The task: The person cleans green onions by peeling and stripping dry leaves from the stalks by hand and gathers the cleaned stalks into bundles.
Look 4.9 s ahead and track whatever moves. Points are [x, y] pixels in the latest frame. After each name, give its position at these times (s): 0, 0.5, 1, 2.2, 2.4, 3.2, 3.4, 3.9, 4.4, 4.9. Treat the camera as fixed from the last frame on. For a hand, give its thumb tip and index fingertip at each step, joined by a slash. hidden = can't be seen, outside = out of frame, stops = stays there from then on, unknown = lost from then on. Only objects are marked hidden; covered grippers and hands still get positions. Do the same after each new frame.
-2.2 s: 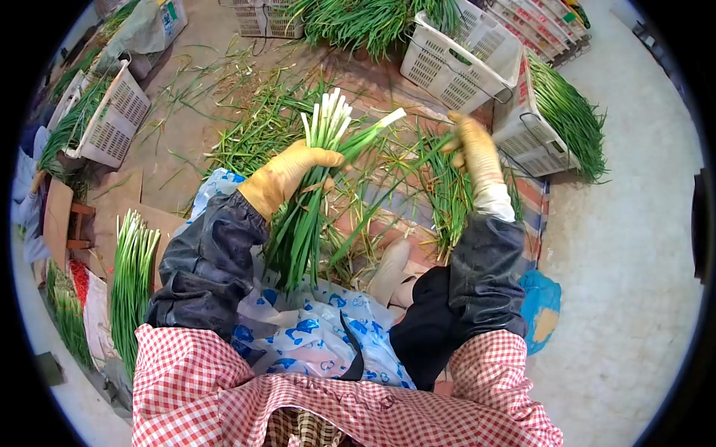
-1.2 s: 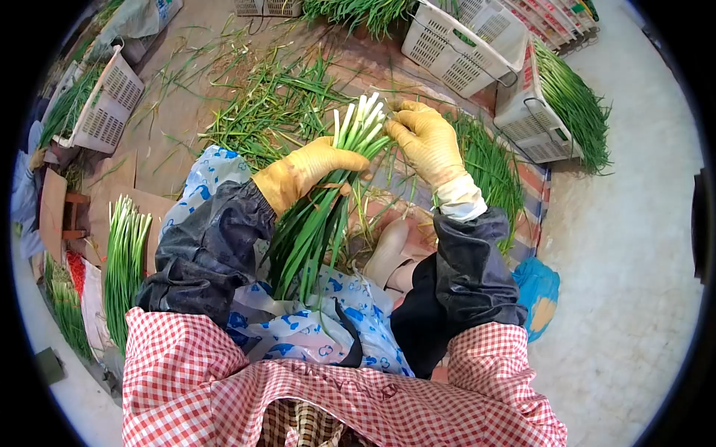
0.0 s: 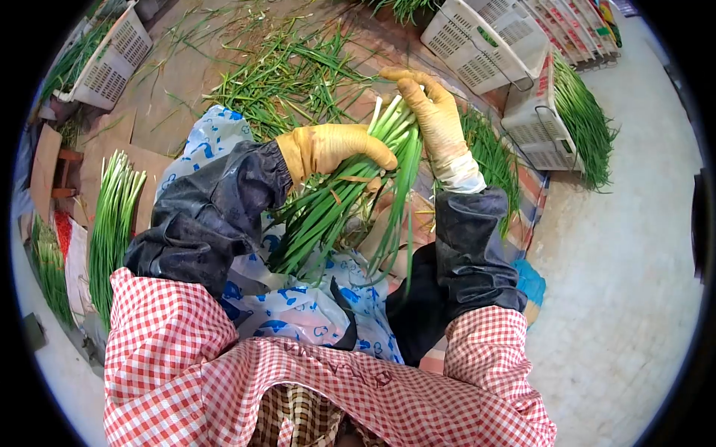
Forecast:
thick bundle of peeled green onions: [356, 184] [355, 184] [359, 179] [469, 120] [378, 115] [415, 125] [379, 80] [334, 160] [226, 146] [35, 248]
left hand: [397, 160]/[399, 165] [390, 158]/[393, 174] [392, 115]/[410, 120] [415, 158]/[433, 205] [358, 106]/[415, 122] [347, 135]/[355, 116] [273, 70]/[294, 50] [326, 137]/[339, 125] [247, 137]/[238, 109] [42, 232]/[43, 216]
right hand: [393, 86]/[390, 80] [374, 104]/[379, 102] [403, 89]/[409, 93] [505, 80]/[511, 84] [366, 173]/[367, 163] [466, 115]/[452, 109] [556, 147]/[550, 139] [326, 187]/[333, 145] [251, 182]/[261, 127] [268, 183]/[264, 162]

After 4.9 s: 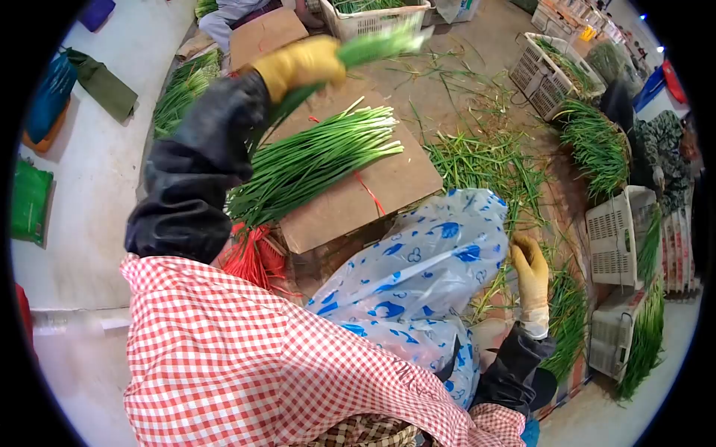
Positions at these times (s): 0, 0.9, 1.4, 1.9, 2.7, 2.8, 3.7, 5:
left hand: [348, 85]/[351, 77] [515, 153]/[534, 139] [524, 300]/[534, 300] [488, 207]/[495, 191] [501, 300]/[502, 296] [502, 297]/[501, 295] [536, 303]/[529, 310] [527, 292]/[523, 295]
right hand: [515, 249]/[517, 236] [479, 362]/[475, 364] [541, 356]/[545, 354] [548, 347]/[565, 346] [529, 331]/[528, 334] [524, 330]/[523, 334] [517, 315]/[514, 316] [540, 337]/[536, 338]

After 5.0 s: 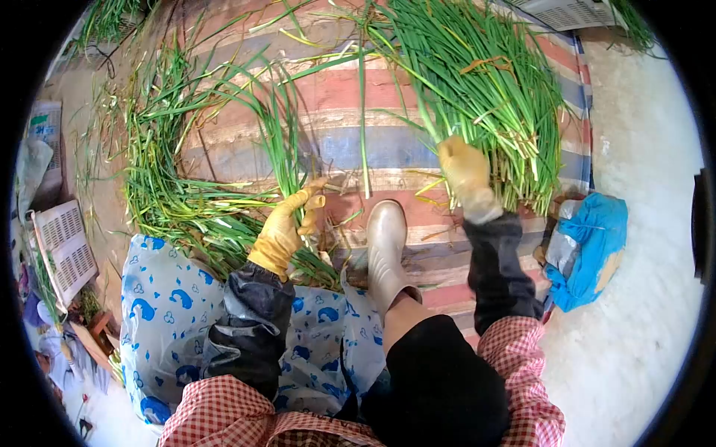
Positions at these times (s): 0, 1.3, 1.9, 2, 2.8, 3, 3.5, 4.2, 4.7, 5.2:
fanned bunch of green onions: [282, 151] [313, 153] [258, 141] [277, 138] [309, 159] [307, 150] [318, 148] [322, 163] [321, 171] [318, 173]
left hand: [307, 191]/[325, 182] [327, 173]/[327, 183] [287, 160]/[295, 163] [307, 164]/[315, 168] [333, 205]/[333, 191] [329, 209]/[335, 193] [332, 210]/[325, 193] [335, 206]/[347, 201] [331, 211]/[348, 207] [320, 201]/[345, 194]
right hand: [441, 147]/[441, 153] [346, 204]/[342, 202] [370, 195]/[387, 176] [344, 209]/[358, 186] [301, 138]/[307, 141] [278, 55]/[286, 58] [319, 129]/[334, 120] [351, 91]/[344, 83] [362, 79]/[359, 78] [371, 217]/[371, 220]

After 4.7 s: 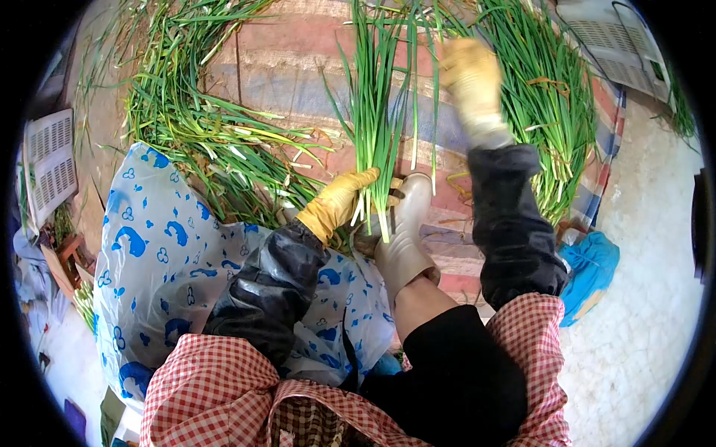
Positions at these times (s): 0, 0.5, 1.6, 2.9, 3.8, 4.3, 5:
fanned bunch of green onions: [375, 125] [375, 126] [364, 120] [420, 113] [293, 112] [323, 100] [367, 100]
left hand: [376, 170]/[391, 171] [371, 156]/[394, 156] [383, 161]/[400, 160] [366, 147]/[375, 164] [320, 143]/[339, 131] [338, 139]/[351, 137] [388, 133]/[398, 143]
right hand: [458, 53]/[453, 51] [411, 187]/[409, 191] [418, 173]/[412, 169] [433, 170]/[423, 180] [398, 147]/[412, 142] [376, 114]/[364, 118] [414, 117]/[396, 130]

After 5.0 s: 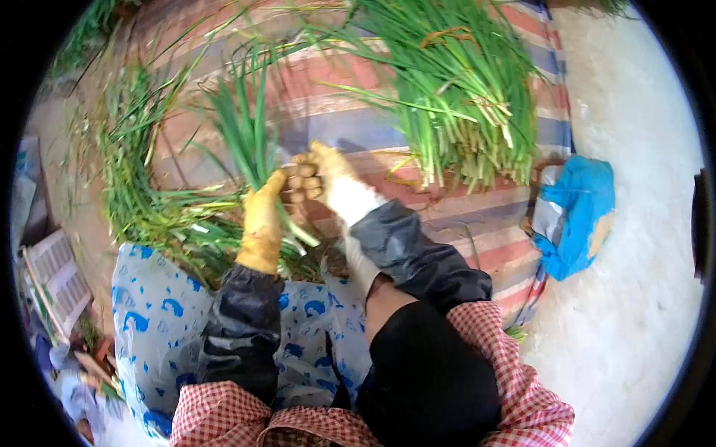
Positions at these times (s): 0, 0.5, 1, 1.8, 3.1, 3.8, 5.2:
fanned bunch of green onions: [253, 151] [211, 162] [228, 170] [256, 141] [254, 149] [241, 125] [203, 169]
left hand: [282, 169]/[299, 171] [237, 162]/[246, 157] [254, 176]/[261, 168] [282, 157]/[292, 149] [275, 164]/[290, 160] [269, 133]/[272, 137] [227, 166]/[235, 165]
right hand: [306, 141]/[296, 160] [310, 170]/[309, 180] [437, 132]/[448, 139] [304, 173]/[298, 182] [387, 122]/[388, 129] [317, 175]/[329, 152] [431, 89]/[448, 84]

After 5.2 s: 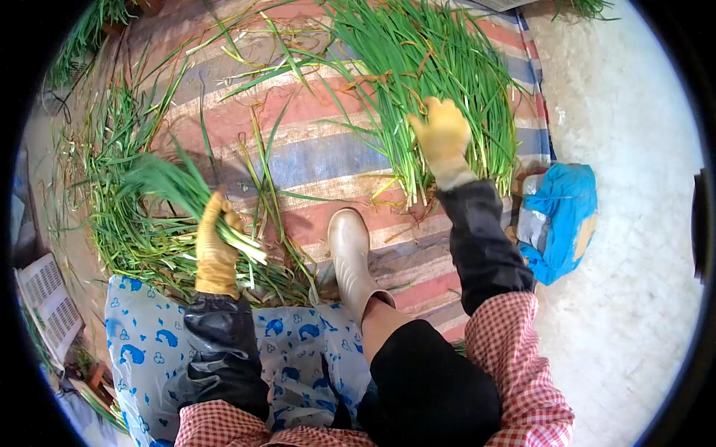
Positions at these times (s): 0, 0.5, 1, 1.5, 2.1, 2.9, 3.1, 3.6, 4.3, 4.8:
fanned bunch of green onions: [192, 199] [238, 211] [237, 208] [235, 204] [198, 181] [174, 218] [154, 218] [206, 200] [199, 161] [221, 166]
small clump of green onion stalks: hidden [281, 130] [314, 154] [282, 167] [282, 167] [282, 167] [282, 167] [294, 170] [347, 146] hidden
left hand: [217, 196]/[224, 194] [265, 231]/[275, 227] [267, 221]/[280, 219] [268, 226]/[268, 222] [214, 186]/[225, 184] [197, 220]/[210, 204] [170, 226]/[185, 218] [233, 206]/[238, 201] [227, 171]/[229, 168] [238, 176]/[246, 178]
right hand: [412, 112]/[429, 106] [286, 163]/[285, 171] [368, 80]/[364, 81] [273, 188]/[274, 196] [263, 219]/[276, 215] [245, 224]/[238, 233] [256, 239]/[266, 259] [292, 189]/[293, 196] [336, 171]/[333, 176] [260, 206]/[271, 205]

